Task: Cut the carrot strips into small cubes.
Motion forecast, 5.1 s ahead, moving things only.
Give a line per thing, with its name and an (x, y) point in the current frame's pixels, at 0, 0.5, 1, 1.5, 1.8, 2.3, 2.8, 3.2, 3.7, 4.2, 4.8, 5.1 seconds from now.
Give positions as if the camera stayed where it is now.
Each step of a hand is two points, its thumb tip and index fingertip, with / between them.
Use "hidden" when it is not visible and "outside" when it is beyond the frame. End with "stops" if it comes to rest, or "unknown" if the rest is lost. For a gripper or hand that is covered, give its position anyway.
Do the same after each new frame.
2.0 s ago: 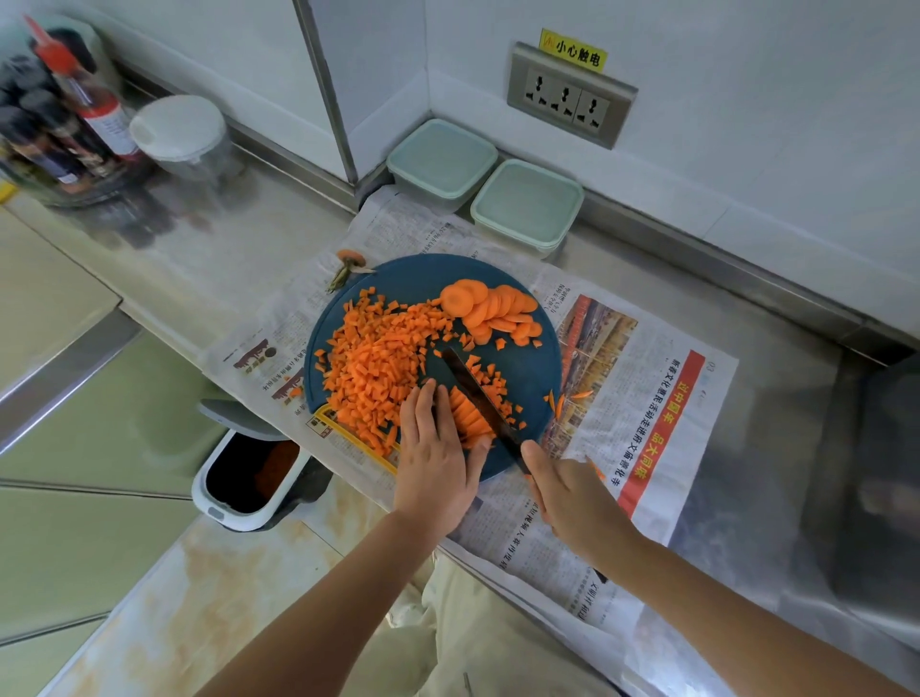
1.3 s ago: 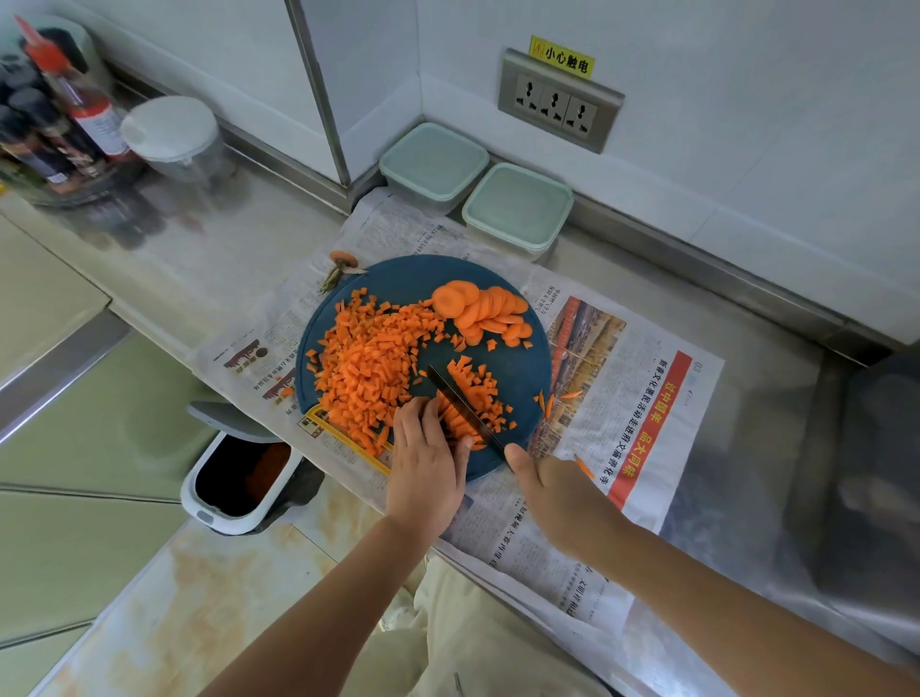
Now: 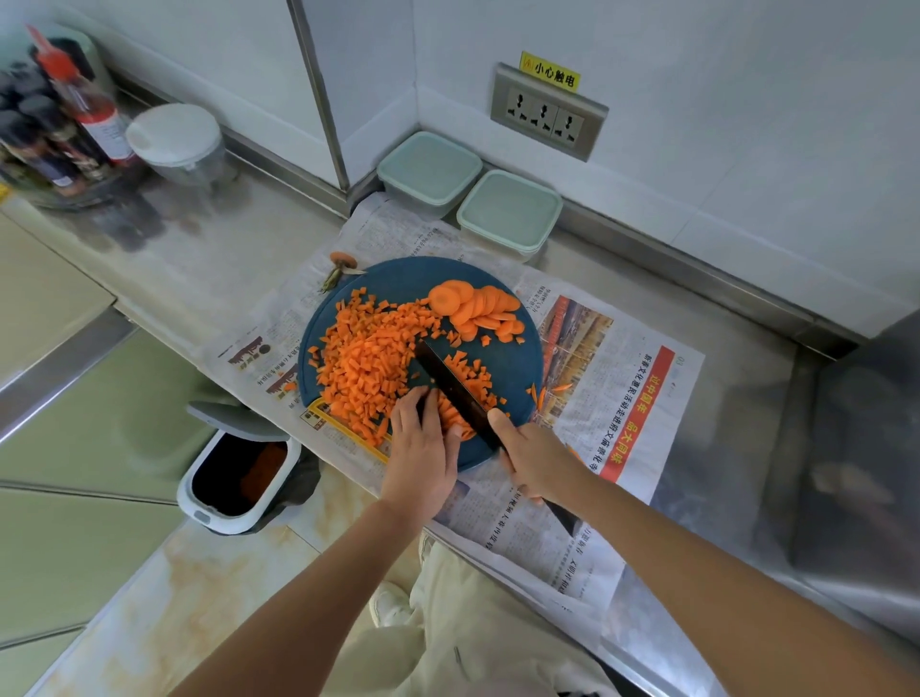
black kitchen knife: (487, 431) (482, 444) (472, 445) (465, 445) (471, 437) (473, 442) (461, 451) (474, 446) (480, 457) (479, 465) (485, 460) (546, 396)
bunch of carrot strips: (451, 411) (448, 416) (446, 416) (449, 418) (447, 418) (444, 421) (442, 419) (466, 394) stops
left hand: (452, 419)/(429, 397) (437, 406)/(420, 403) (435, 410)/(425, 412) (430, 414)/(424, 413) (431, 411)/(428, 407) (441, 451)/(422, 434) (436, 448)/(431, 441) (428, 447)/(422, 442) (433, 455)/(417, 433) (430, 444)/(427, 437) (408, 426)/(404, 421) (459, 392)/(440, 398)
right hand: (488, 407)/(514, 466) (490, 444)/(521, 501) (484, 454)/(506, 507) (470, 442)/(490, 498) (479, 429)/(498, 489) (481, 439)/(515, 493) (468, 450)/(491, 506) (480, 439)/(508, 495) (490, 449)/(518, 505) (486, 459)/(520, 514) (488, 442)/(506, 501) (548, 378)/(561, 432)

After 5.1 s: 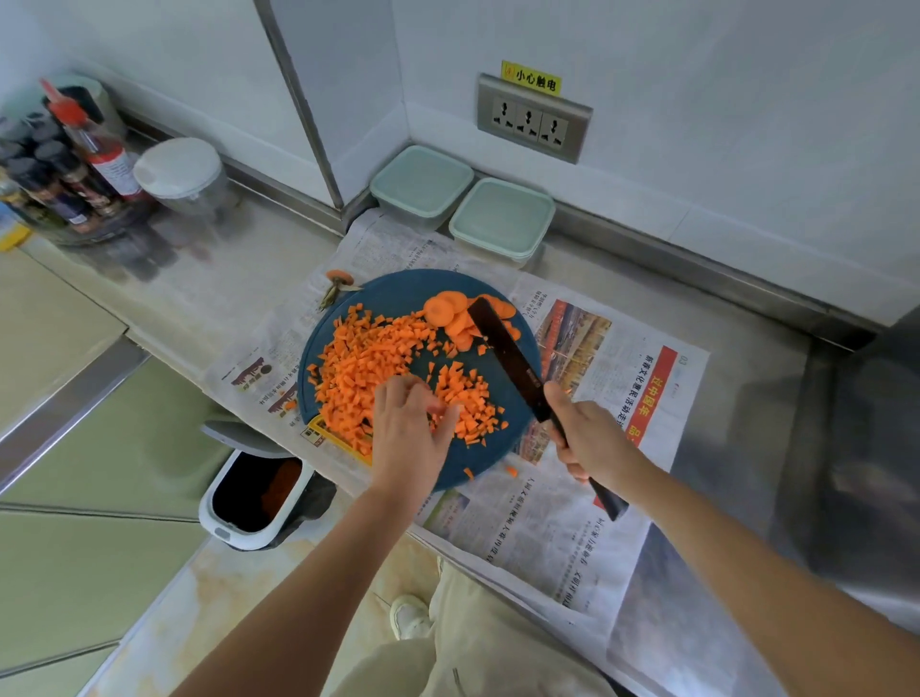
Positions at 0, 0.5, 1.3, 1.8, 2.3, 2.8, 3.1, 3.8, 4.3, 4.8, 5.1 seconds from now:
black kitchen knife: (540, 404) (576, 392) (597, 376) (586, 377) (590, 374) (594, 369) (600, 371) (602, 370) (581, 368) (568, 362) (564, 349)
bunch of carrot strips: (466, 402) (445, 395) hidden hidden hidden hidden hidden hidden hidden hidden hidden
small carrot sliver: (535, 402) (535, 402) (535, 402) (535, 402) (535, 402) (540, 396) (541, 397) (542, 400) (514, 372) stops
left hand: (454, 403)/(436, 410) (513, 395)/(494, 354) (551, 391)/(526, 388) (535, 387)/(525, 393) (536, 365)/(518, 356) (550, 399)/(545, 382) (545, 405)/(538, 376) (540, 399)/(541, 391) (512, 393)/(499, 361) (442, 323)/(435, 321) (441, 318)/(440, 283)
right hand: (541, 385)/(557, 439) (581, 372)/(593, 428) (602, 361)/(610, 412) (592, 363)/(599, 415) (594, 360)/(599, 412) (600, 353)/(604, 407) (605, 355)/(609, 407) (608, 356)/(611, 409) (587, 352)/(589, 407) (576, 347)/(575, 402) (572, 332)/(570, 388)

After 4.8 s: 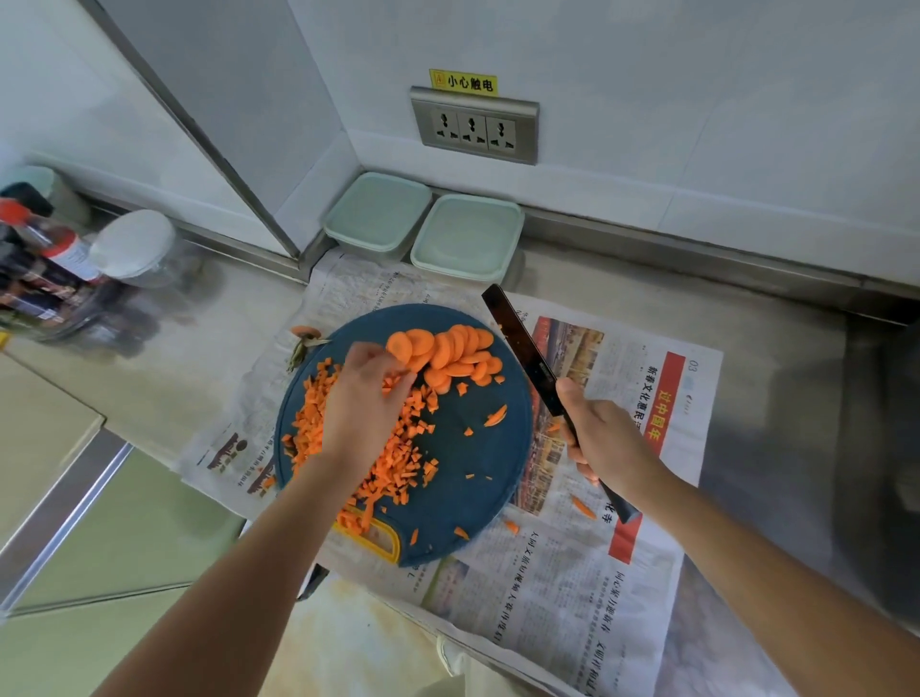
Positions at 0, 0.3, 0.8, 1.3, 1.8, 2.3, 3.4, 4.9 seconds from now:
black kitchen knife: (552, 400) (544, 387) (527, 375) (522, 377) (527, 374) (521, 360) (516, 359) (547, 411)
stack of round carrot slices: (413, 348) (412, 346) (414, 343) (413, 346) (417, 345) (409, 345) (403, 325) (455, 440)
left hand: (410, 372)/(403, 370) (412, 362)/(408, 322) (405, 363)/(420, 350) (390, 352)/(408, 331) (429, 348)/(417, 327) (411, 353)/(392, 325) (399, 327)/(392, 309) (455, 440)/(455, 407)
right hand: (558, 382)/(567, 444) (550, 367)/(559, 431) (531, 355)/(536, 418) (525, 358)/(530, 421) (532, 356)/(537, 418) (525, 342)/(527, 404) (521, 341)/(523, 402) (553, 391)/(565, 461)

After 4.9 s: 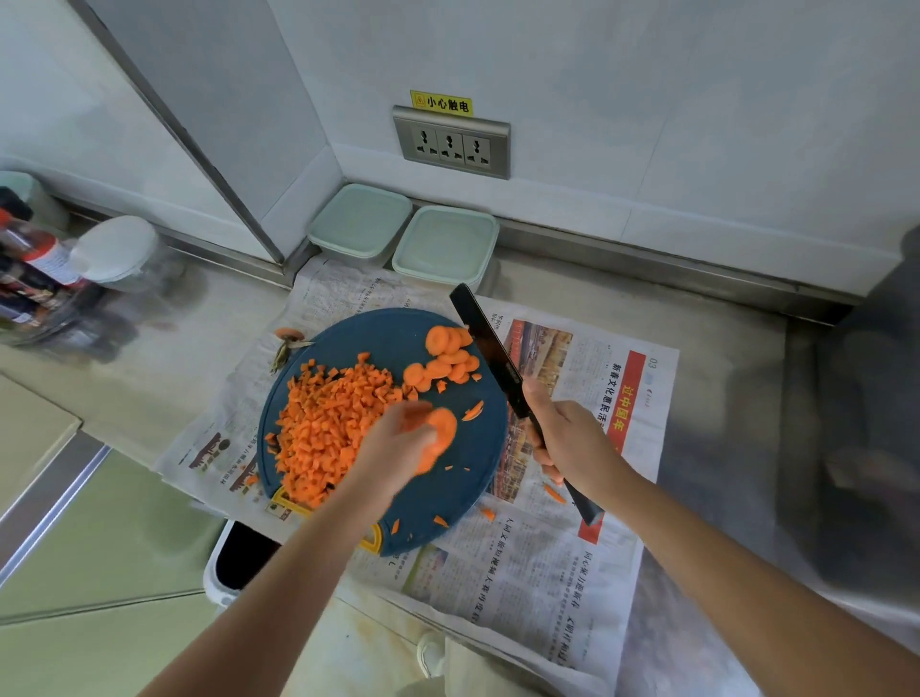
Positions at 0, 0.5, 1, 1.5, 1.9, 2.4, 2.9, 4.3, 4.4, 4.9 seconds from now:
black kitchen knife: (519, 401) (543, 473) (536, 489) (521, 530) (491, 535) (482, 542) (491, 517) (529, 453) (537, 440) (537, 450)
stack of round carrot slices: (434, 433) (431, 454) (456, 511) (431, 474) (451, 471) (441, 483) (450, 467) (459, 469) stops
single round carrot slice: (437, 341) (437, 341) (437, 341) (437, 341) (437, 341) (437, 341) (437, 341) (437, 341) (437, 341) (418, 328)
left hand: (435, 432)/(434, 402) (440, 450)/(428, 426) (459, 521)/(462, 481) (440, 469)/(424, 433) (452, 470)/(428, 434) (454, 516)/(440, 429) (472, 487)/(438, 432) (404, 376)/(411, 349) (414, 351)/(433, 318) (423, 351)/(419, 332)
right hand: (524, 382)/(536, 447) (549, 448)/(555, 517) (545, 465)/(546, 544) (528, 501)/(535, 581) (495, 519)/(497, 581) (485, 528)/(492, 590) (493, 492)/(506, 565) (530, 433)/(549, 491) (535, 418)/(554, 477) (540, 427)/(555, 490)

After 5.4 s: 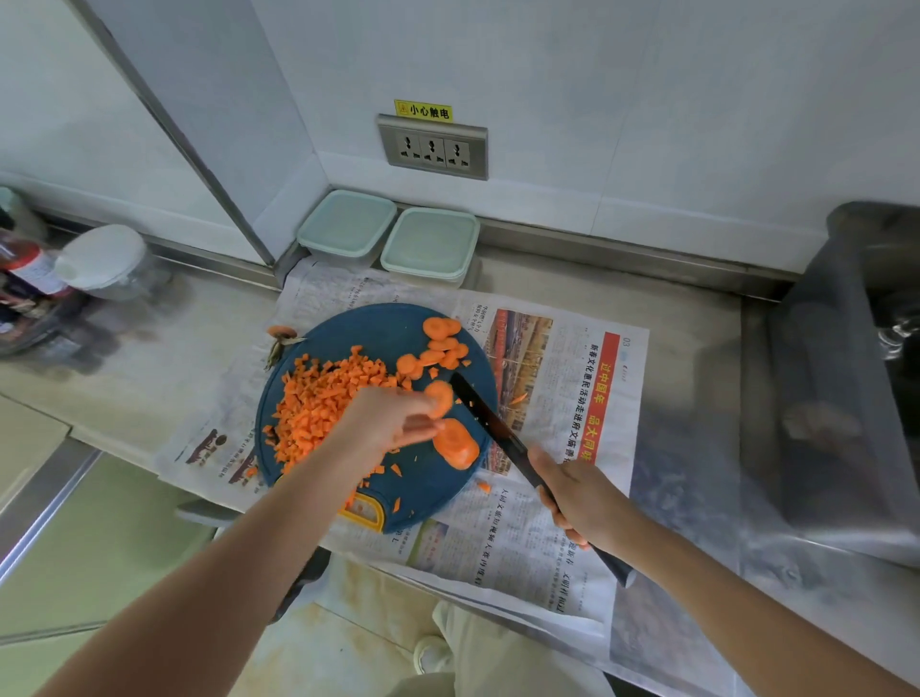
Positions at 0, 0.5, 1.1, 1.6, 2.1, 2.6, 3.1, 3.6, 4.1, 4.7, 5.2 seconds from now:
black kitchen knife: (528, 467) (508, 471) (509, 474) (495, 468) (490, 466) (493, 466) (488, 459) (488, 469) (496, 459) (479, 452) (486, 459)
single round carrot slice: (438, 398) (446, 432) (453, 441) (451, 434) (446, 435) (446, 440) hidden hidden hidden hidden hidden
left hand: (439, 410)/(437, 408) (467, 452)/(433, 448) (482, 469)/(431, 414) (472, 450)/(422, 399) (457, 440)/(429, 404) (469, 452)/(427, 409) (464, 462)/(455, 445) stops
right hand: (528, 446)/(559, 500) (512, 461)/(538, 515) (509, 464)/(539, 519) (496, 454)/(528, 516) (494, 459)/(526, 517) (496, 456)/(525, 515) (494, 452)/(528, 511) (496, 473)/(525, 519) (501, 453)/(542, 503) (484, 445)/(519, 494) (499, 456)/(538, 504)

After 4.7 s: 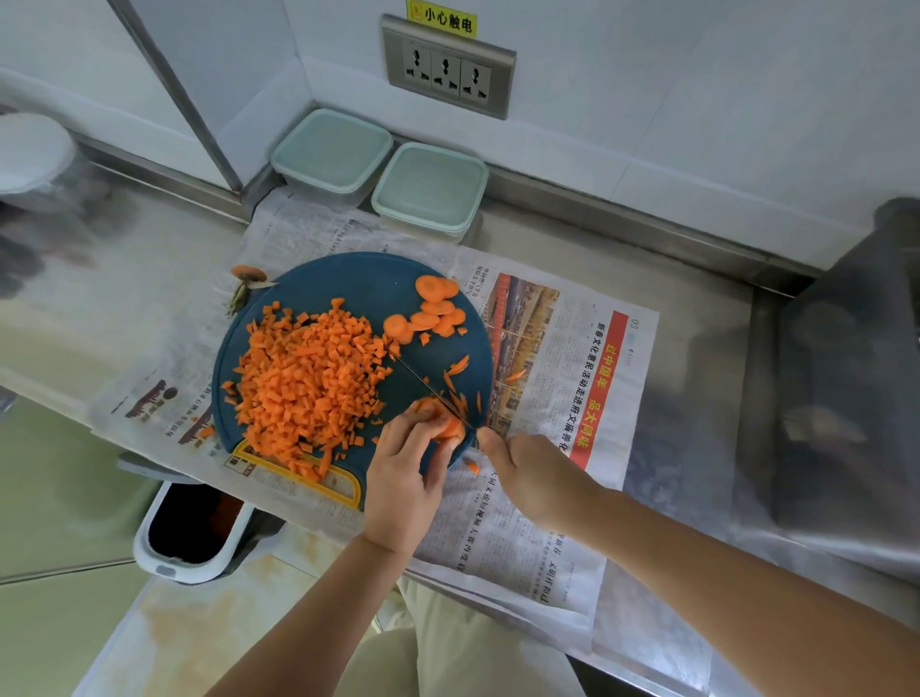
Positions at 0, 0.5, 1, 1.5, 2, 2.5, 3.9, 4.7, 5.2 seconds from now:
black kitchen knife: (474, 433) (485, 442) (493, 458) (491, 460) (472, 439) (487, 442) (464, 440) (477, 457) (472, 459)
left hand: (452, 437)/(450, 422) (450, 440)/(444, 425) (451, 440)/(447, 429) (450, 440)/(447, 429) (452, 439)/(448, 430) (449, 440)/(440, 430) (447, 439)/(442, 434) (443, 437)/(437, 433) (441, 439)/(434, 436)
right hand: (480, 425)/(516, 482) (499, 440)/(539, 495) (500, 456)/(543, 513) (501, 463)/(533, 522) (481, 435)/(518, 495) (492, 439)/(538, 490) (472, 433)/(504, 498) (488, 454)/(534, 517) (478, 453)/(517, 518)

